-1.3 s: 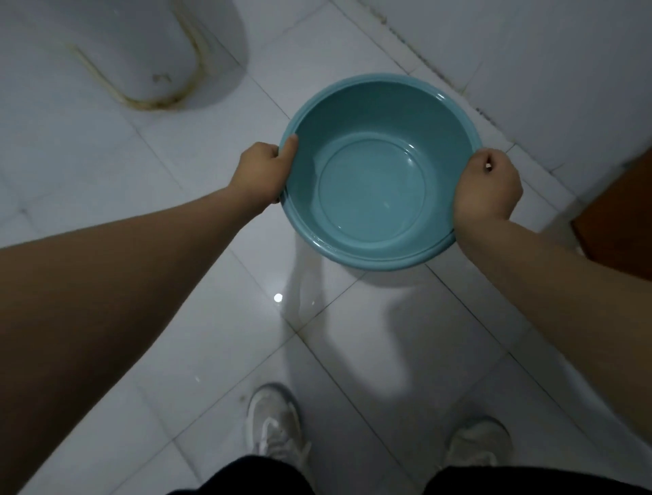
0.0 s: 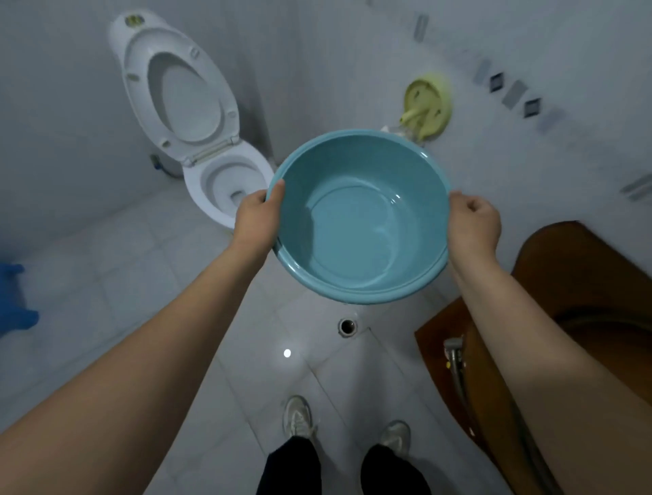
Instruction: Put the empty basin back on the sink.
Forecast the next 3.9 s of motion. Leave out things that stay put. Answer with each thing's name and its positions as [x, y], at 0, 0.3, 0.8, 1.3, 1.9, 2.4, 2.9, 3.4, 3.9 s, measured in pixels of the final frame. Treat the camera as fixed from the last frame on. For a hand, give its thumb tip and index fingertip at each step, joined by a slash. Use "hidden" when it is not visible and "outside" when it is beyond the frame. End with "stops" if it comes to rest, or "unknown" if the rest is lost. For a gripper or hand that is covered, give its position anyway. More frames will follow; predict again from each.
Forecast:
teal plastic basin: [361, 216] [422, 177] [581, 67] outside outside outside outside [634, 430] [618, 423]
left hand: [279, 180]/[289, 204] [313, 119]/[324, 143] outside outside/[536, 20] outside [647, 317]/[627, 342] [621, 364]/[595, 367] [570, 360]/[559, 361] [563, 361]/[551, 358]
right hand: [459, 190]/[451, 205] [569, 127]/[554, 147] outside outside outside outside outside outside outside

